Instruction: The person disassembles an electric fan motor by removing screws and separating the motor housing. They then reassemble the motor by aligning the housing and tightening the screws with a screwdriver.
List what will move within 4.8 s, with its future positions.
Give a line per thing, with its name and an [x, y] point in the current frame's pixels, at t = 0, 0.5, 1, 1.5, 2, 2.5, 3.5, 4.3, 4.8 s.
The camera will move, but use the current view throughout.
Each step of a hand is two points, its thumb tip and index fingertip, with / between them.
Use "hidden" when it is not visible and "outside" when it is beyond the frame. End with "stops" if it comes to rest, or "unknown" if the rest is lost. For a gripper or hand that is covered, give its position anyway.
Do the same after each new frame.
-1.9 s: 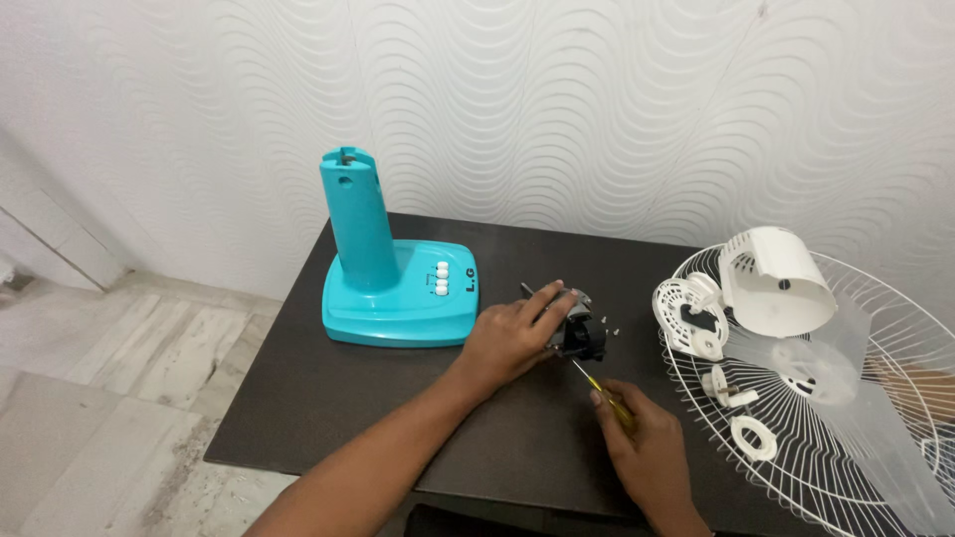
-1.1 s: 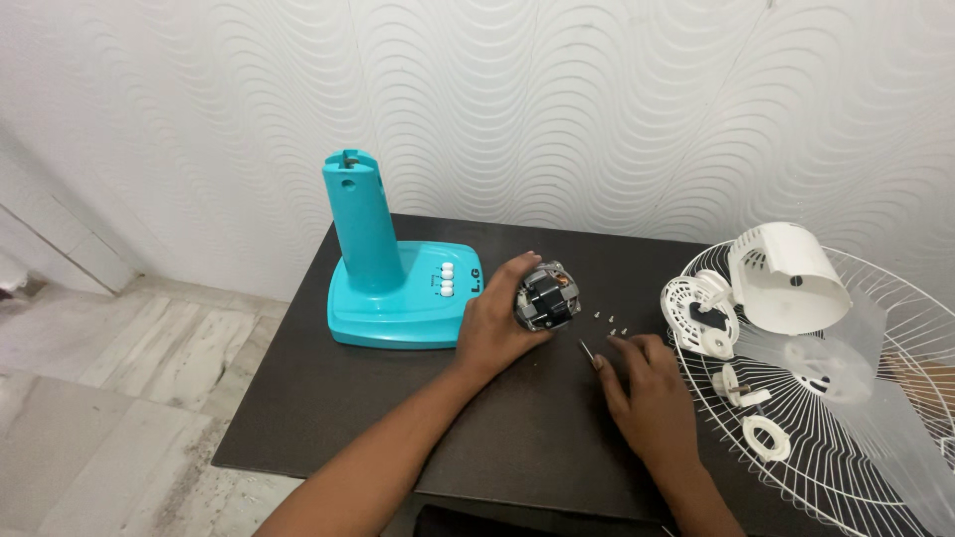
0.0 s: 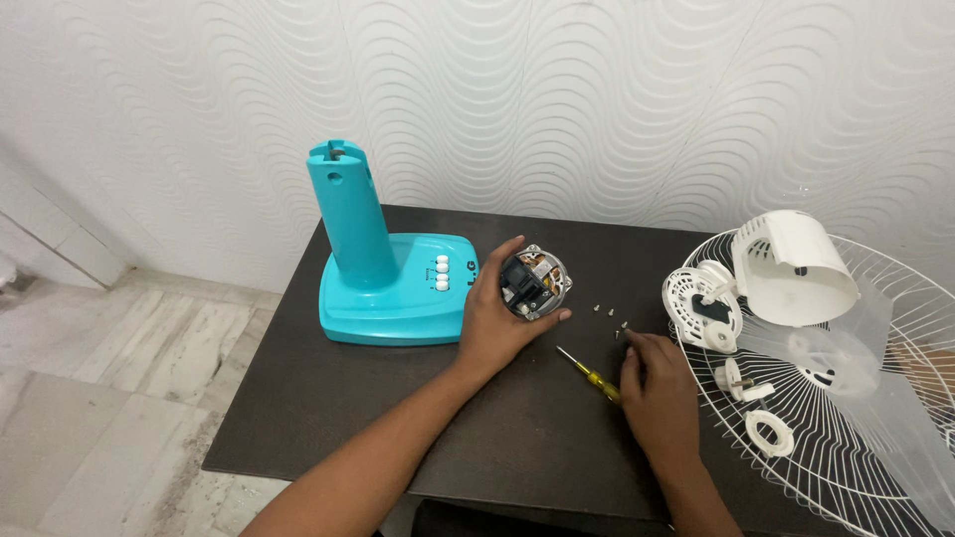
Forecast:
metal fan motor with black gearbox: [534, 283] [534, 282] [535, 284] [535, 284] [531, 281] [531, 276] [545, 290] [540, 293] [552, 297]
small silver screw: [616, 333] [616, 336] [616, 340] hidden hidden hidden [609, 357] [566, 345] [578, 335]
left hand: [569, 314]/[521, 239] [570, 314]/[520, 237] [570, 316]/[520, 238] [569, 316]/[520, 240] [563, 311]/[518, 238] [541, 314]/[514, 242] [551, 323]/[536, 255] [555, 326]/[520, 254] [567, 337]/[541, 252]
right hand: [631, 353]/[630, 336] [627, 359]/[620, 335] [622, 363]/[621, 337] [625, 360]/[613, 343] [607, 363]/[608, 351] [609, 362]/[609, 352] [611, 360]/[606, 344] [571, 356]/[569, 343] [581, 348]/[577, 326]

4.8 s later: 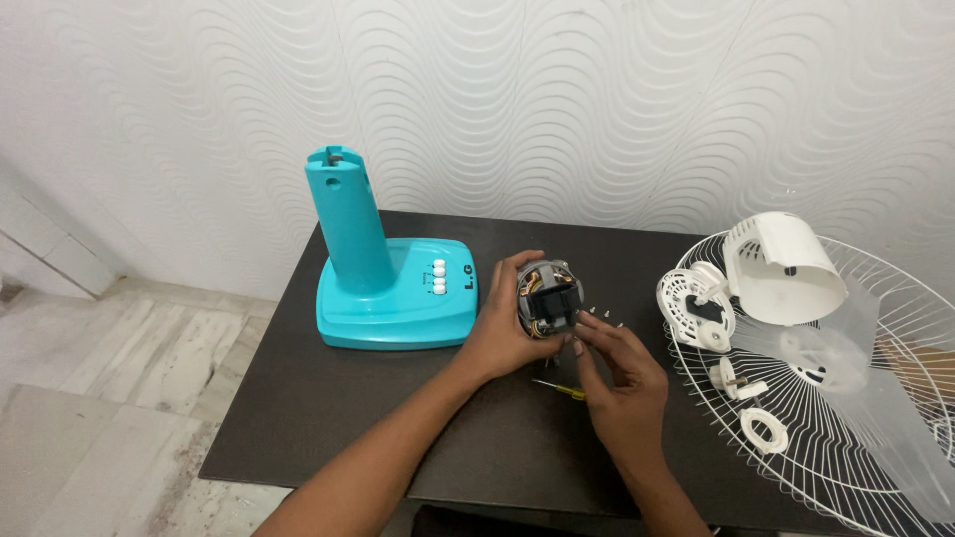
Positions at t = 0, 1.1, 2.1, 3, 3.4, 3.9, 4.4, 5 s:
metal fan motor with black gearbox: [549, 298] [529, 292] stops
small silver screw: [576, 334] [622, 328] [546, 322] [545, 329] [546, 326] [543, 322] [540, 326] hidden
left hand: [564, 338]/[538, 254] [566, 326]/[520, 259] [552, 325]/[518, 256] [557, 331]/[526, 258] [556, 331]/[524, 257] stops
right hand: [578, 348]/[574, 326] [625, 345]/[630, 330] [552, 337]/[554, 320] [549, 336]/[551, 325] [549, 337]/[545, 322] [544, 329]/[549, 321] [543, 331]/[552, 321] [607, 416]/[608, 393]

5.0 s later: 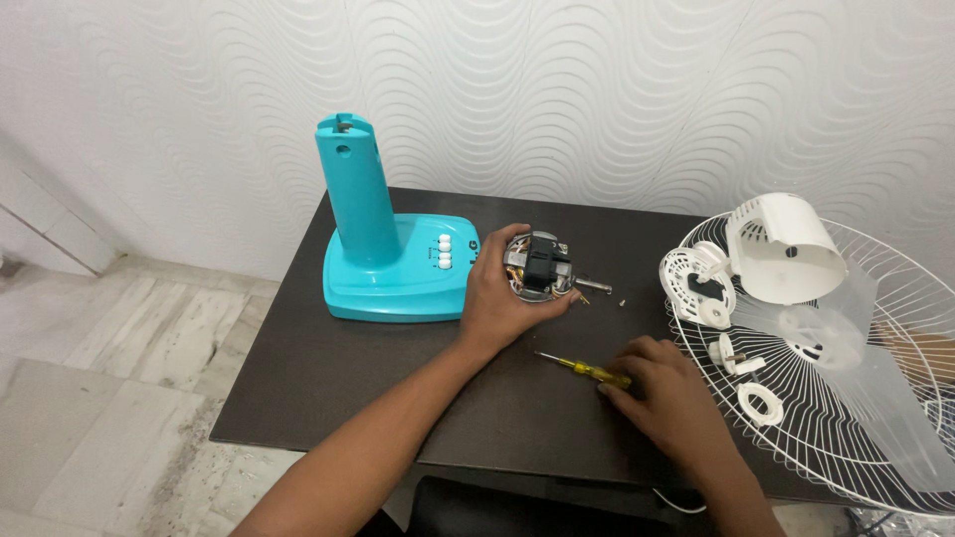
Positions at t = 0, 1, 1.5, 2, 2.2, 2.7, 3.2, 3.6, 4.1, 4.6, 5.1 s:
metal fan motor with black gearbox: [539, 265] [534, 271] [535, 271] [544, 273] [545, 275] [547, 277] [547, 280] stops
yellow-handled screwdriver: [586, 370] [587, 318] [587, 319] [591, 323] [593, 330] [596, 336] stops
left hand: [573, 295]/[523, 228] [569, 303]/[524, 233] [569, 302]/[523, 231] [573, 306]/[535, 234] [573, 307]/[537, 236] [574, 311]/[539, 237] stops
right hand: [606, 390]/[608, 368] [614, 353]/[607, 323] [613, 355]/[608, 323] [604, 338]/[622, 328] [589, 348]/[610, 328] [590, 356]/[614, 327] [591, 350]/[619, 354] [589, 352]/[616, 351] [584, 349]/[620, 364] [588, 350]/[616, 356] [581, 357]/[609, 337]

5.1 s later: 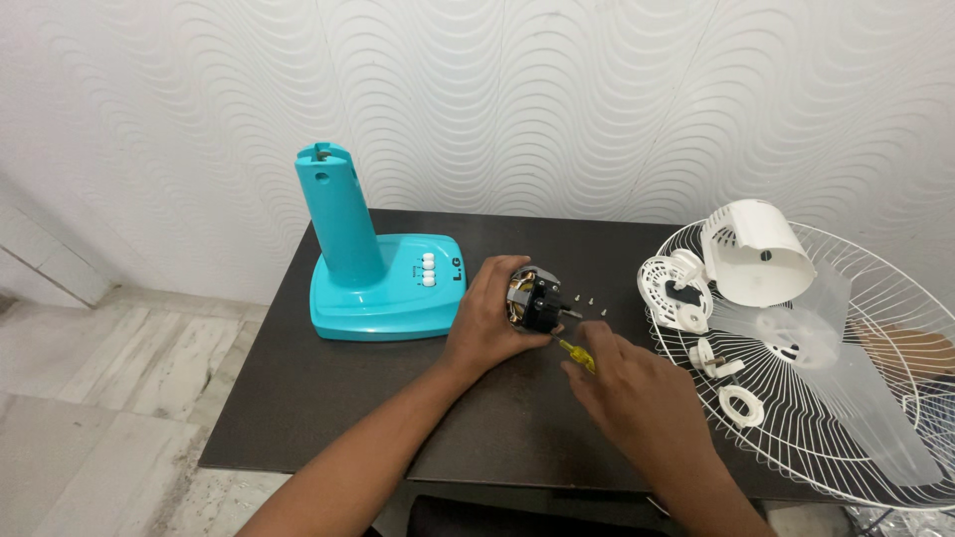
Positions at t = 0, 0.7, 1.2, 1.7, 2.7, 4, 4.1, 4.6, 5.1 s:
metal fan motor with black gearbox: [534, 300] [534, 299] [521, 288] [515, 285] [516, 285] [520, 285] [521, 287] stops
yellow-handled screwdriver: [577, 354] [572, 349] [562, 331] [560, 335] [560, 333] [563, 336] stops
left hand: [557, 332]/[525, 259] [557, 331]/[524, 259] [553, 320]/[512, 250] [551, 312]/[505, 247] [553, 316]/[506, 248] [552, 319]/[510, 249] stops
right hand: [567, 371]/[594, 350] [567, 359]/[603, 375] [559, 349]/[583, 337] [559, 352]/[569, 331] [564, 346]/[572, 328] [559, 354]/[575, 333] [555, 351]/[579, 345] [557, 354]/[564, 328] [567, 355]/[577, 333]

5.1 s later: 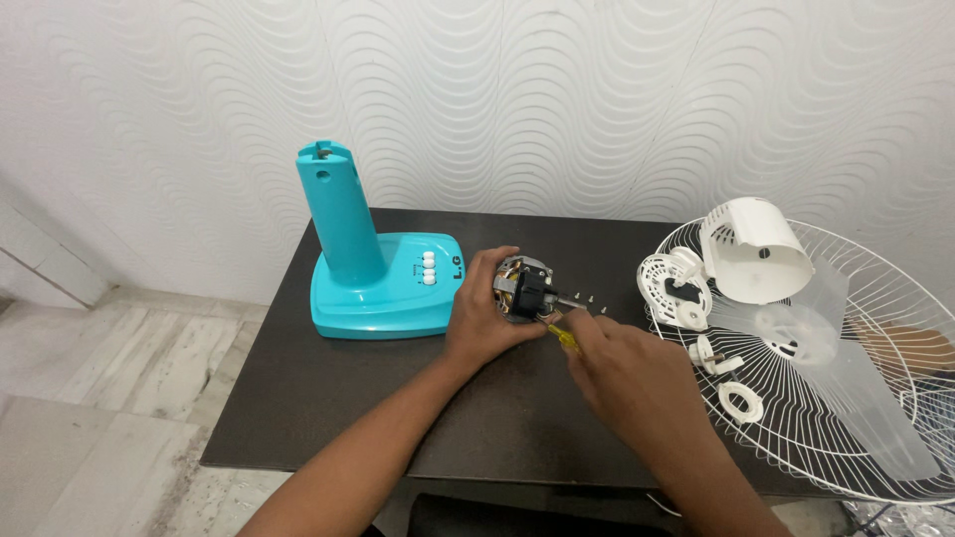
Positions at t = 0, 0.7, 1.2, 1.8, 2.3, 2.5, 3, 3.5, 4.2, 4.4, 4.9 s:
metal fan motor with black gearbox: [524, 288] [528, 291] [549, 312] [555, 316] [517, 284] [520, 284] [529, 292] [543, 307] [552, 318] stops
yellow-handled screwdriver: [564, 337] [564, 339] [576, 353] [605, 370] [580, 337] [571, 322] [571, 325] [589, 342] [586, 357] stops
left hand: [553, 320]/[515, 250] [553, 326]/[520, 253] [552, 348]/[540, 269] [556, 351]/[547, 272] [554, 316]/[513, 251] [549, 316]/[514, 250] [552, 328]/[524, 254] [558, 343]/[542, 264] [556, 351]/[551, 276] stops
right hand: [567, 351]/[576, 328] [562, 353]/[578, 343] [577, 375]/[580, 352] [586, 376]/[599, 360] [581, 353]/[584, 326] [577, 341]/[580, 318] [576, 340]/[584, 320] [583, 361]/[604, 350] [593, 380]/[595, 349] [586, 377]/[591, 353] [586, 368]/[596, 353]

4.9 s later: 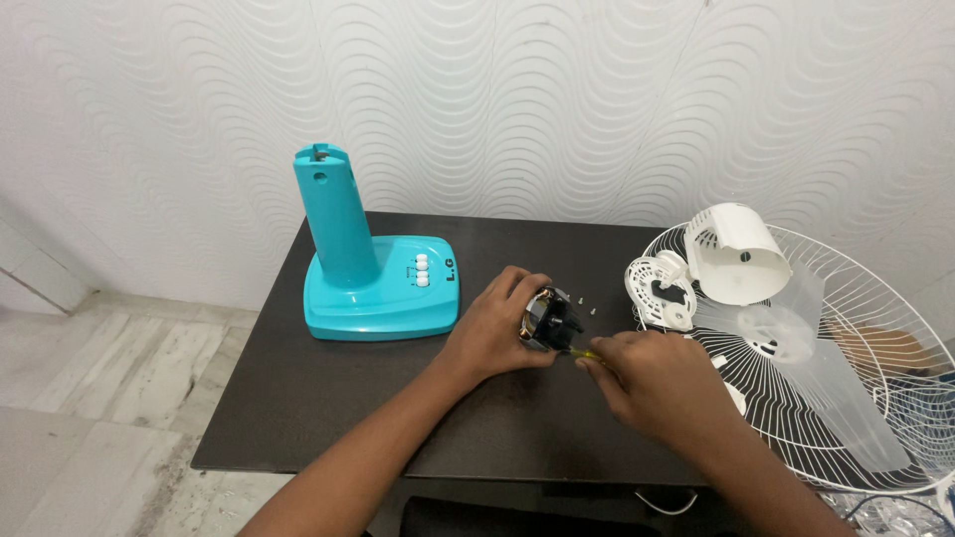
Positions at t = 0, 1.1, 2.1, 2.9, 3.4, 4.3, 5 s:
metal fan motor with black gearbox: [549, 321] [539, 304] [532, 306] [533, 304] [537, 307] [520, 290] [515, 284]
yellow-handled screwdriver: [585, 355] [568, 345] [602, 326] [585, 319] [584, 320] [600, 325] [561, 319]
left hand: [552, 350]/[548, 279] [543, 339]/[535, 268] [541, 322]/[533, 266] [539, 325]/[532, 265] [541, 331]/[534, 267] [551, 315]/[516, 254] [542, 311]/[508, 252]
right hand: [584, 367]/[593, 353] [569, 361]/[578, 343] [599, 337]/[600, 316] [592, 336]/[590, 310] [587, 338]/[585, 308] [597, 334]/[598, 312] [575, 343]/[564, 310]

